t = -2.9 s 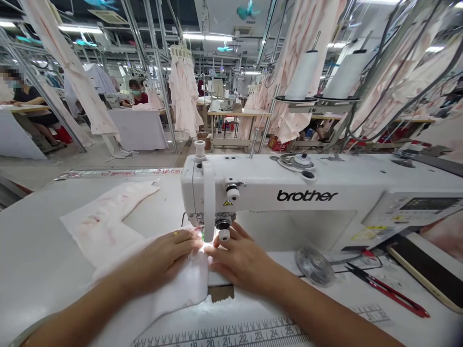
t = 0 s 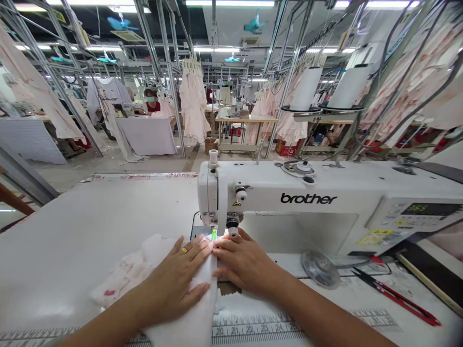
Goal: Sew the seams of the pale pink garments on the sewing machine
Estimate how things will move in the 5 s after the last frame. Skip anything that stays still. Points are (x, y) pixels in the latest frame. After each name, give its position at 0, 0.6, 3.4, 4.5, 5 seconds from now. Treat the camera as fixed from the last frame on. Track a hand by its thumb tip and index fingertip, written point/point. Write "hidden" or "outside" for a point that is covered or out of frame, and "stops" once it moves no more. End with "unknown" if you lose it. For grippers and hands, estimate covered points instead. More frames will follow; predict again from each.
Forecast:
large pale pink garment: hidden outside outside (93, 317) (120, 297)
left hand: (202, 284)/(215, 249) (211, 282)/(218, 245) (148, 307)/(159, 281) (154, 229)/(155, 224) (193, 238)/(187, 241)
right hand: (213, 274)/(213, 257) (216, 269)/(212, 260) (154, 318)/(159, 305) (204, 339)/(211, 268) (211, 319)/(199, 263)

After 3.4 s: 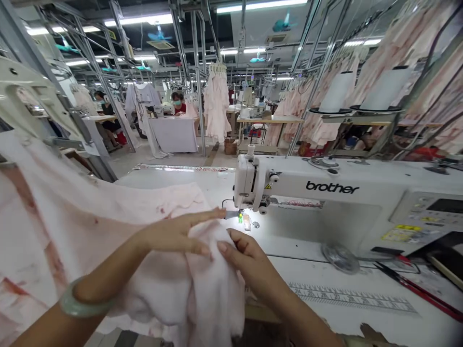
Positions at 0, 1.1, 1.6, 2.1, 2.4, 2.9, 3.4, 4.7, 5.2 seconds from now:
large pale pink garment: (130, 255) (165, 252) (182, 243) (187, 234) (186, 224) (184, 223) (184, 223) (188, 221) (189, 224)
left hand: (208, 245)/(210, 235) (197, 205)/(196, 202) (226, 216)/(221, 218) unknown
right hand: (220, 243)/(216, 244) (241, 279)/(245, 235) (246, 269)/(235, 231) (245, 243)/(232, 235) (243, 247)/(243, 245) (246, 248)/(247, 248) (246, 246)/(242, 238) (248, 239)/(248, 230) (246, 279)/(250, 264)

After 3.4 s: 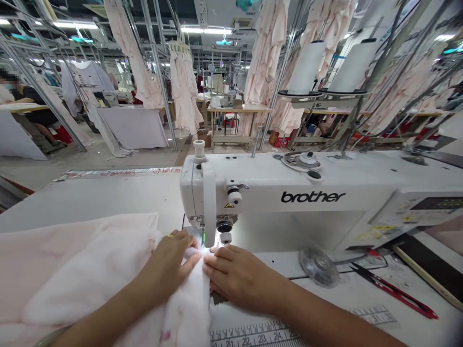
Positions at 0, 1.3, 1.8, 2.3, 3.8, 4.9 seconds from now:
large pale pink garment: (105, 275) (107, 275) (104, 283) (97, 284) (104, 278) (108, 277)
right hand: (208, 282)/(204, 269) (210, 271)/(211, 256) outside/(212, 315) outside (211, 295)/(216, 296) (211, 283)/(200, 286)

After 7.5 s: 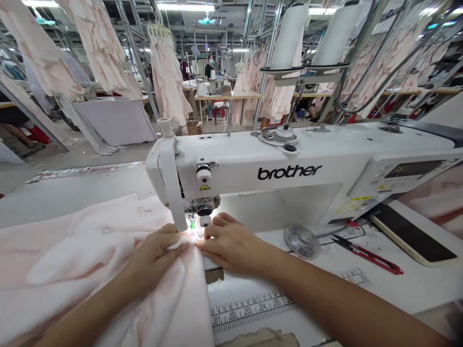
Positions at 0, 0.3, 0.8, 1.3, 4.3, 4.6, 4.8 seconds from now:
large pale pink garment: (98, 265) (92, 265) (85, 268) (92, 262) outside outside (23, 345)
right hand: (202, 251)/(201, 250) (204, 246)/(198, 243) (203, 248)/(199, 240) (204, 244)/(198, 236) outside outside outside

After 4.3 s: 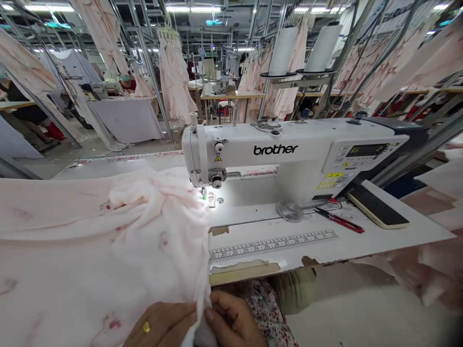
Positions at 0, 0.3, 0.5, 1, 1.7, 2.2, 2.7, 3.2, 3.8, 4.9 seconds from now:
large pale pink garment: (109, 251) (110, 250) (110, 248) (114, 241) (128, 221) (142, 210) (144, 205) (134, 213) (144, 209) (140, 208)
right hand: (208, 314)/(195, 319) (213, 311)/(203, 316) (217, 307)/(206, 304) (207, 305)/(204, 299) (219, 286)/(224, 282) (212, 266)/(232, 270) (214, 263)/(233, 253) (217, 265)/(217, 264) (210, 256)/(216, 257) (209, 239)/(215, 241)

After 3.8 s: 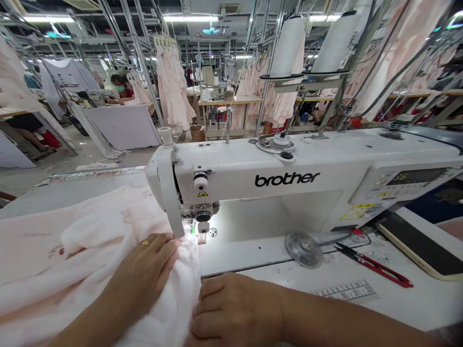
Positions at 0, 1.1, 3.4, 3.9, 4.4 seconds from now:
large pale pink garment: (94, 265) (89, 264) (78, 278) (87, 274) (91, 271)
left hand: (174, 255)/(180, 251) (177, 244)/(174, 246) (162, 298)/(172, 296) (171, 264)/(155, 284) (169, 285)/(189, 281)
right hand: outside/(199, 341) (189, 312)/(200, 311) (195, 332)/(211, 302) (201, 272)/(202, 274) (208, 281)/(209, 281)

